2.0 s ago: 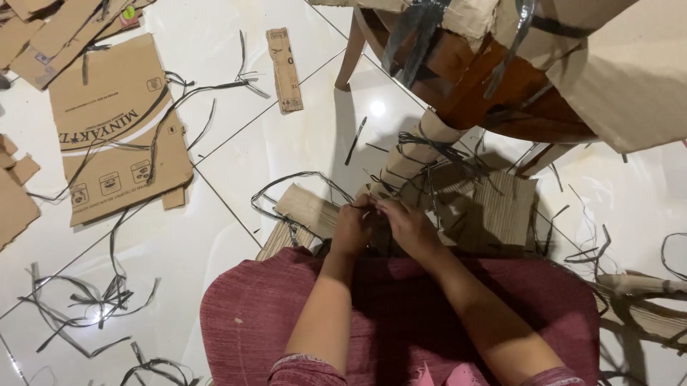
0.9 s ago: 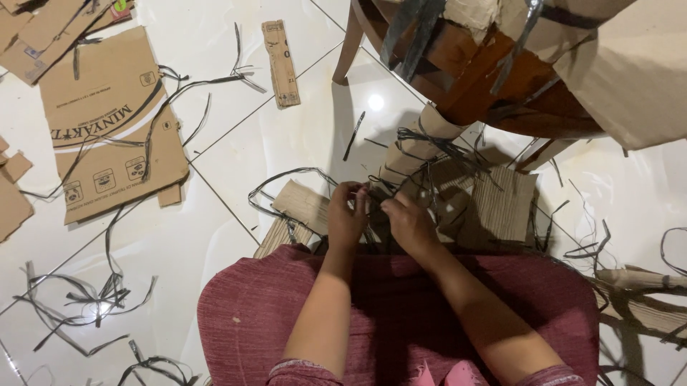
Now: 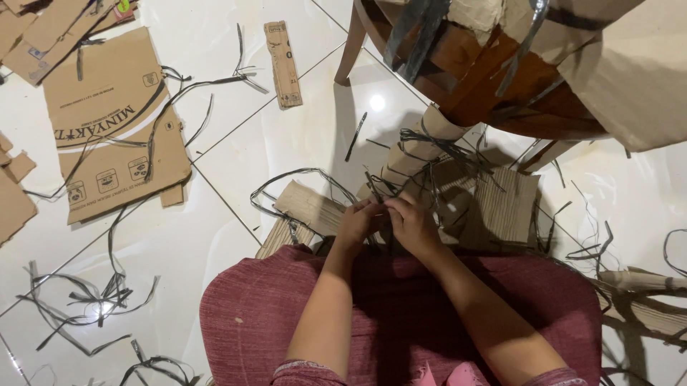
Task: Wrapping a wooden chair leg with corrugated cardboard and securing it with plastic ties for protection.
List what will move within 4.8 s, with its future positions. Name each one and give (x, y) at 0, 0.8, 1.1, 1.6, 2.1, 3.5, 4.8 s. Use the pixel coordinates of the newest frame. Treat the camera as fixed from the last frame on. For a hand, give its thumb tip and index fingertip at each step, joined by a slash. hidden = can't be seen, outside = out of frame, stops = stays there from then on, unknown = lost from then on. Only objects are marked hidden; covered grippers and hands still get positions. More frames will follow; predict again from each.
black plastic tie: (378, 198) (379, 201) (381, 199) (384, 192) (393, 197) (396, 202) (388, 200)
left hand: (383, 202)/(387, 207) (369, 197)/(369, 205) (364, 193)/(368, 197) (354, 192)/(353, 194) (376, 194)/(380, 206) (394, 200)/(395, 196) (385, 204)/(385, 201)
right hand: (389, 206)/(385, 205) (392, 204)/(390, 203) (394, 204)/(393, 204) (408, 187)/(413, 193) (409, 198)/(409, 196) (397, 210)/(400, 209) (393, 200)/(392, 196)

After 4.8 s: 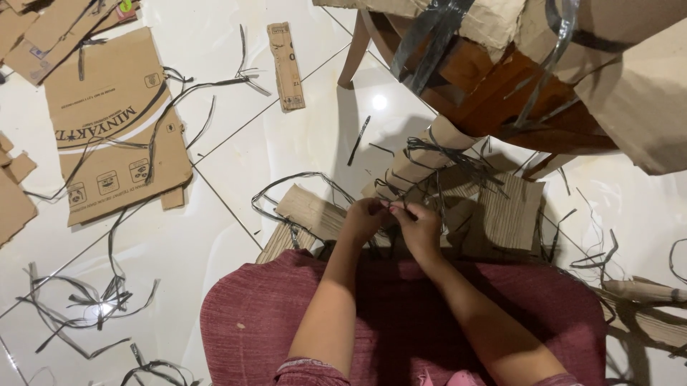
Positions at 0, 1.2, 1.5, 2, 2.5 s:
left hand: (386, 211)/(386, 207) (390, 209)/(390, 209) (387, 207)/(384, 208) (387, 206)/(386, 209) (358, 193)/(365, 197)
right hand: (394, 207)/(393, 203) (394, 208)/(392, 203) (384, 210)/(392, 208) (398, 221)/(403, 216) (416, 205)/(419, 203)

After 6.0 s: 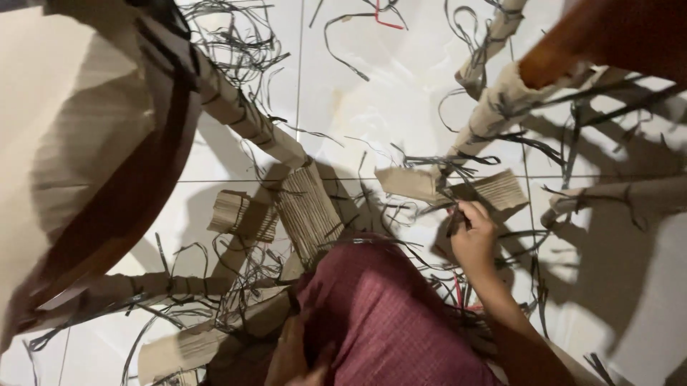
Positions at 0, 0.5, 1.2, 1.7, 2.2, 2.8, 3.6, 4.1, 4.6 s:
wooden chair wrapped in cardboard: (91, 161) (91, 161) (91, 161) (91, 161) (91, 161) (91, 161) (93, 120) (209, 20) (279, 36)
corrugated cardboard strip: (456, 191) (387, 298) (379, 300) (330, 301) (291, 357) (210, 347) (206, 331) (238, 326) (254, 314)
black plastic tie: hidden hidden (492, 265) (478, 239) (338, 295) (170, 365) hidden hidden hidden
right hand: (458, 219)/(452, 207) (415, 329)/(408, 310) (449, 303)/(465, 267) (462, 234)/(458, 227) (318, 300)/(317, 293) (179, 371)/(179, 330) (36, 302)/(13, 304) (243, 200)/(244, 198) (306, 174)/(291, 146)

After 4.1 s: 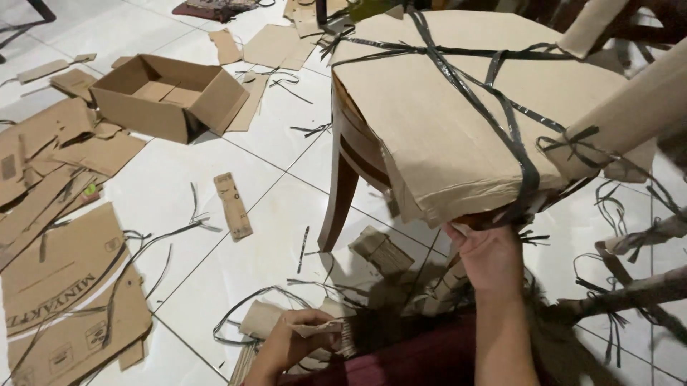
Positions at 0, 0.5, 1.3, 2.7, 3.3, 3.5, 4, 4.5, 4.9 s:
wooden chair wrapped in cardboard: (478, 123) (495, 151) (499, 151) (436, 164) stops
corrugated cardboard strip: (331, 335) (351, 331) (346, 345) (346, 345) (346, 345) (354, 347) (374, 268) (396, 258) (397, 259)
black plastic tie: hidden hidden (374, 289) (342, 297) (350, 298) (357, 316) (390, 294) (417, 287) (418, 288)
left hand: (335, 338)/(336, 327) (371, 334)/(372, 299) (357, 160)/(379, 174) (289, 292)/(326, 279) outside/(363, 350) outside outside outside/(387, 370) (386, 310)/(366, 284)
right hand: (483, 230)/(485, 230) (524, 239)/(509, 217) (464, 231)/(453, 251) (351, 327)/(343, 315) (358, 315)/(358, 319) (335, 349)/(337, 327) (388, 296)/(386, 300) (405, 285)/(405, 289) (404, 283)/(400, 285)

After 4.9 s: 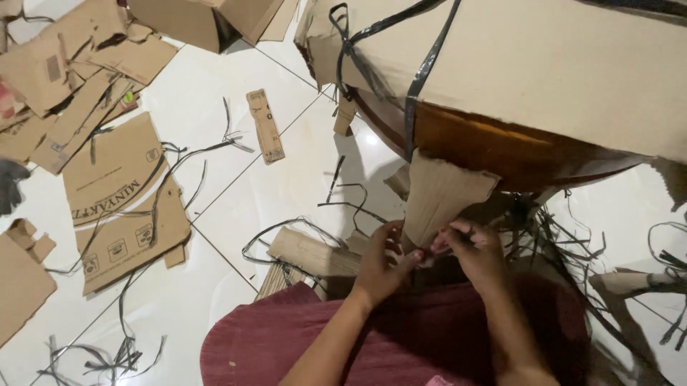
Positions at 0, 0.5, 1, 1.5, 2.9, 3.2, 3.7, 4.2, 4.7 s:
corrugated cardboard strip: (440, 202) (455, 213) (454, 222) (448, 231) (438, 192) (433, 195) (436, 189) (443, 187) (440, 185)
black plastic tie: (459, 236) (508, 243) (505, 231) (493, 236) (466, 202) (461, 201) (448, 198) (426, 223) (423, 229)
left hand: (419, 253)/(400, 223) (426, 226)/(401, 217) (430, 251)/(416, 247) (419, 239)/(409, 238) (435, 183)/(415, 161) (430, 182)/(399, 175) (435, 208)/(441, 204) (445, 221)/(452, 204) (439, 224)/(454, 215)
right hand: (443, 228)/(438, 229) (468, 242)/(495, 217) (483, 238)/(488, 219) (500, 241)/(490, 216) (434, 198)/(460, 158) (427, 193)/(462, 157) (465, 203)/(458, 204) (440, 233)/(423, 234) (428, 249)/(429, 233)

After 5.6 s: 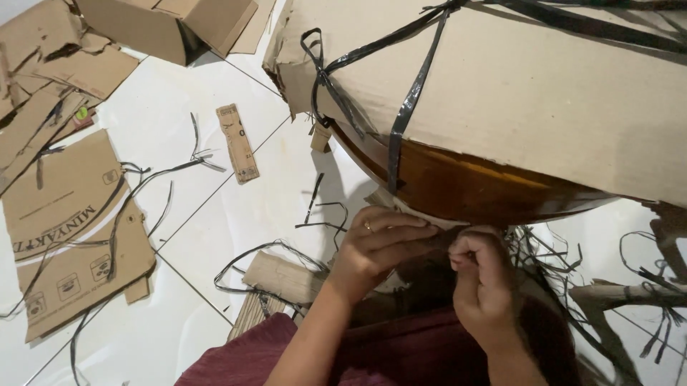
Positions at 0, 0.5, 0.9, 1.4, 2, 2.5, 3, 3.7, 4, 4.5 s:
black plastic tie: (451, 244) (450, 250) (441, 243) (424, 237) (430, 247) (429, 237) (427, 235) (434, 249) (452, 247) (450, 234)
left hand: (429, 249)/(431, 248) (429, 248)/(432, 243) (425, 242)/(430, 242) (406, 235)/(404, 233) (433, 251)/(430, 266) (393, 231)/(409, 244) (385, 222)/(393, 245) (415, 264)/(419, 260) (430, 255)/(443, 251) (433, 253)/(443, 247)
right hand: (471, 256)/(456, 257) (463, 262)/(463, 256) (451, 243)/(441, 243) (450, 240)/(434, 238) (455, 257)/(442, 251) (471, 232)/(459, 235) (473, 225)/(464, 223) (470, 241)/(458, 223) (474, 248)/(464, 236) (455, 260)/(448, 265)

